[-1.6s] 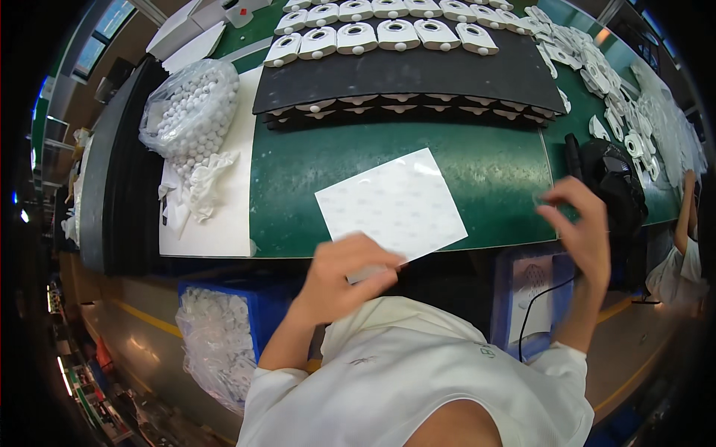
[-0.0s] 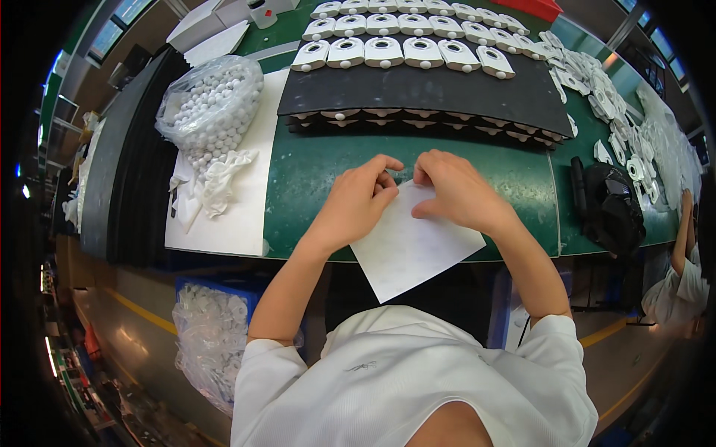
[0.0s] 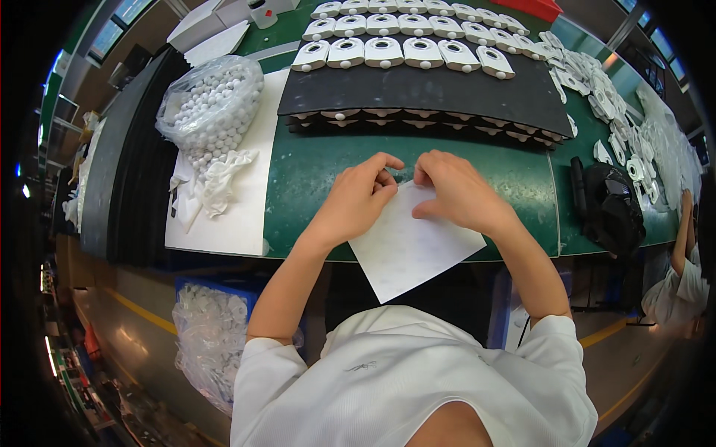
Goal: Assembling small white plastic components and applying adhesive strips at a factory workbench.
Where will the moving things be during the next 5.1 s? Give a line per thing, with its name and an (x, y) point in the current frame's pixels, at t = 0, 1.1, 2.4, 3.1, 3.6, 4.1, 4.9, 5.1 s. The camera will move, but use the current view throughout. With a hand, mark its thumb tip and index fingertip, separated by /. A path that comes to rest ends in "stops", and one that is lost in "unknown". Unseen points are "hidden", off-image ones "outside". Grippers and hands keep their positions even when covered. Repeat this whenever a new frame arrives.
white glossy backing sheet with faint print: (412, 240) (356, 212) outside (238, 25) (213, 46) (217, 44) (211, 45) (211, 45)
white sheet of round adhesive pads: (216, 44) (216, 44) (211, 50) (103, 144) (241, 130) (249, 123) (258, 128) (261, 130)
left hand: (396, 195)/(395, 169) (339, 176)/(346, 150) (237, 62)/(234, 60) (123, 179)/(121, 190) (257, 183)/(256, 175) (268, 177)/(266, 169) (271, 184)/(271, 176) (270, 189)/(270, 184)
right hand: (423, 210)/(429, 183) (417, 204)/(419, 200) outside (245, 19)/(249, 13) (235, 33)/(241, 30) (241, 39)/(244, 36) (236, 37)/(238, 36) (220, 48)/(226, 52)

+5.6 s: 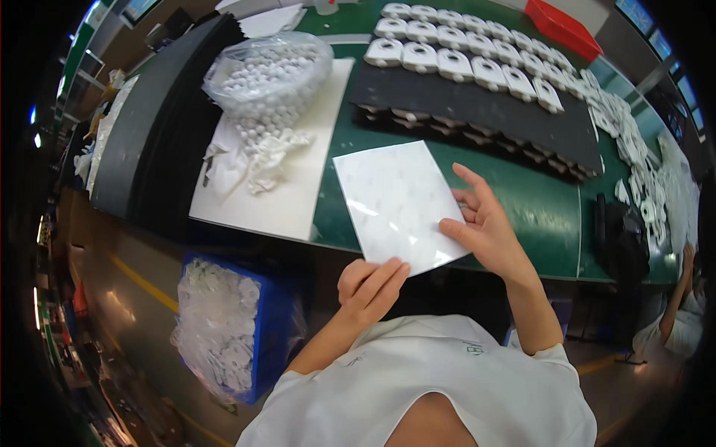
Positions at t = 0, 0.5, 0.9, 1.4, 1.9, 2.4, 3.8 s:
white sheet of round adhesive pads: (399, 208) (437, 238) (431, 233) (433, 239) (434, 242) (439, 250) (443, 254)
left hand: (389, 268)/(401, 270) (430, 296)/(433, 281) (426, 290)/(432, 280) (414, 295)/(420, 287) (421, 291)/(434, 287) (419, 296)/(432, 298) (418, 298)/(429, 301)
right hand: (444, 223)/(456, 167) (476, 262)/(495, 217) (448, 291)/(451, 279) (476, 268)/(477, 264) (449, 269)/(449, 265) (457, 251)/(455, 248) (517, 179)/(512, 172)

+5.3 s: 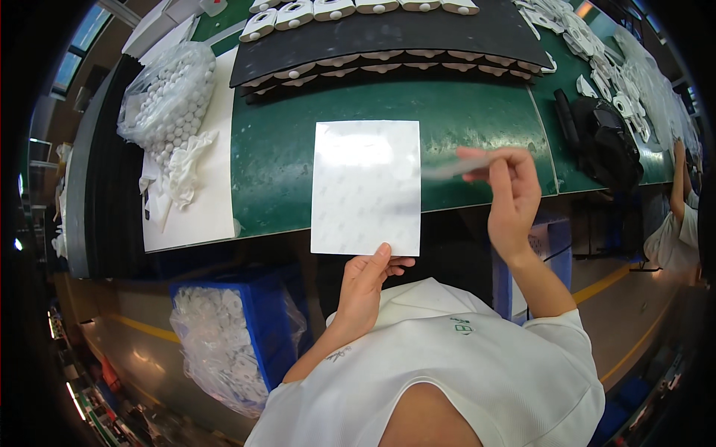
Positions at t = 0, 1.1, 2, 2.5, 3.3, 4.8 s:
white sheet of round adhesive pads: (366, 188) (349, 186) (332, 171) (332, 171) (339, 175) (341, 174)
clump of translucent adhesive pads: (450, 170) (431, 224) (434, 262) (556, 259) hidden hidden
left hand: (386, 246)/(410, 252) (365, 241)/(395, 234) (421, 267)/(428, 263) (426, 278)/(432, 259) (355, 236)/(359, 235) (337, 265)/(343, 255)
right hand: (499, 157)/(488, 153) (467, 213)/(460, 211) (447, 282)/(438, 260) (558, 266)/(561, 246) (424, 233)/(424, 220) (565, 277)/(566, 274)

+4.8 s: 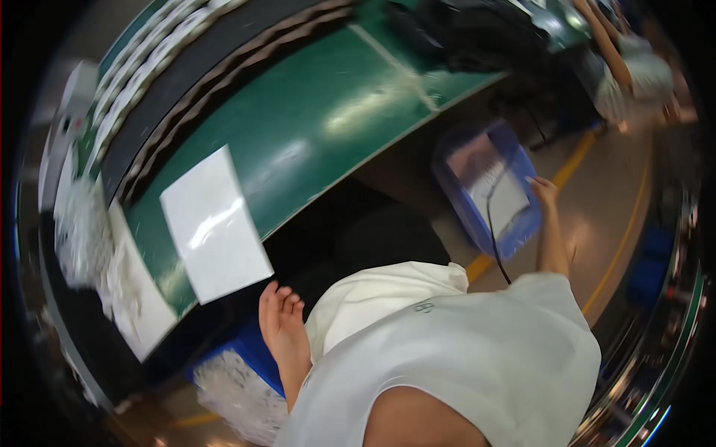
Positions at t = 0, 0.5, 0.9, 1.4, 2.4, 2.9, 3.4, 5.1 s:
white sheet of round adhesive pads: (215, 226) (215, 226) (215, 226) (215, 226) (233, 212) (193, 281) (181, 277) (210, 225)
left hand: (271, 297)/(274, 283) (304, 286)/(305, 277) (316, 292)/(319, 282) (299, 325)/(299, 312) (205, 178)/(200, 159) (161, 241)/(165, 206) (128, 266)/(150, 226) (171, 205)/(158, 190)
right hand: (531, 181)/(532, 177) (479, 199)/(484, 193) (468, 206)/(469, 203) (604, 113)/(599, 110) (236, 155)/(198, 146) (194, 211)/(165, 222) (180, 232)/(160, 219) (136, 156)/(94, 170)

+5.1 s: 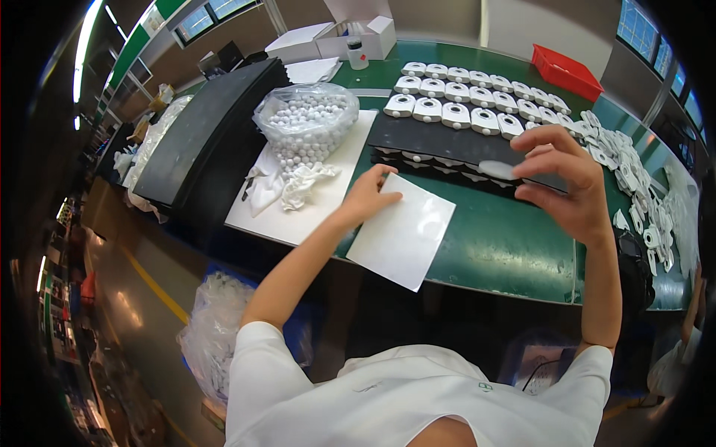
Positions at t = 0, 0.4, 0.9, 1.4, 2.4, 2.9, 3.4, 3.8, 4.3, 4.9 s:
white glossy backing sheet with faint print: (311, 70) (311, 70) (311, 70) (321, 40) (263, 198) (274, 197) (277, 199) (274, 206) (282, 198) (274, 97)
white sheet of round adhesive pads: (402, 231) (397, 224) (397, 224) (397, 224) (397, 224) (397, 224) (397, 224) (397, 224) (397, 224) (392, 215)
round translucent adhesive pad: (497, 170) (382, 31) (314, 50) outside (311, 181) (299, 203) (296, 196) hidden hidden hidden
left hand: (399, 193)/(395, 174) (366, 200)/(367, 163) (328, 165)/(320, 138) (310, 148)/(313, 130) (275, 231)/(277, 204) (287, 232)/(286, 202) (291, 233)/(288, 203) (295, 217)/(272, 205) (307, 217)/(283, 202) (268, 99)/(261, 91)
right hand: (518, 194)/(517, 178) (410, 67)/(396, 37) (325, 85)/(315, 53) (330, 21)/outside (324, 178)/(326, 174) (310, 197)/(315, 191) (307, 194)/(313, 189) (318, 200)/(297, 190) (310, 197)/(314, 144) (433, 188)/(427, 171)

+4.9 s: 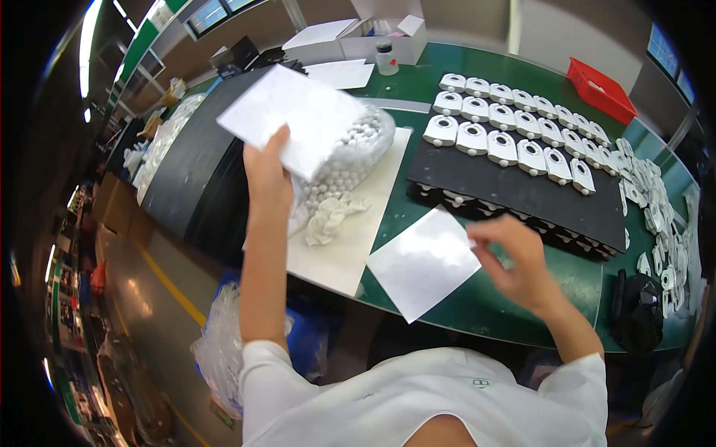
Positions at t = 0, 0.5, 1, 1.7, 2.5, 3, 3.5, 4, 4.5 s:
white glossy backing sheet with faint print: (293, 120) (330, 59) (341, 33) hidden hidden hidden hidden hidden hidden
white sheet of round adhesive pads: (426, 263) (431, 258) (431, 258) (460, 296) (477, 319) (477, 337) (484, 344) (493, 360) (498, 354)
left hand: (286, 124)/(277, 110) (318, 45)/(318, 48) (322, 30)/(322, 29) (445, 360)/(451, 345) (454, 348)/(464, 353) (453, 370)/(449, 380) (453, 394)/(473, 368) (462, 346)/(470, 335) (466, 345)/(475, 329)
right hand: (477, 248)/(474, 233) (527, 300)/(527, 294) (525, 293)/(525, 286) (478, 346)/(481, 330) (473, 356)/(476, 344) (472, 371)/(472, 367) (484, 360)/(491, 331) (471, 390)/(477, 352) (479, 389)/(487, 348)

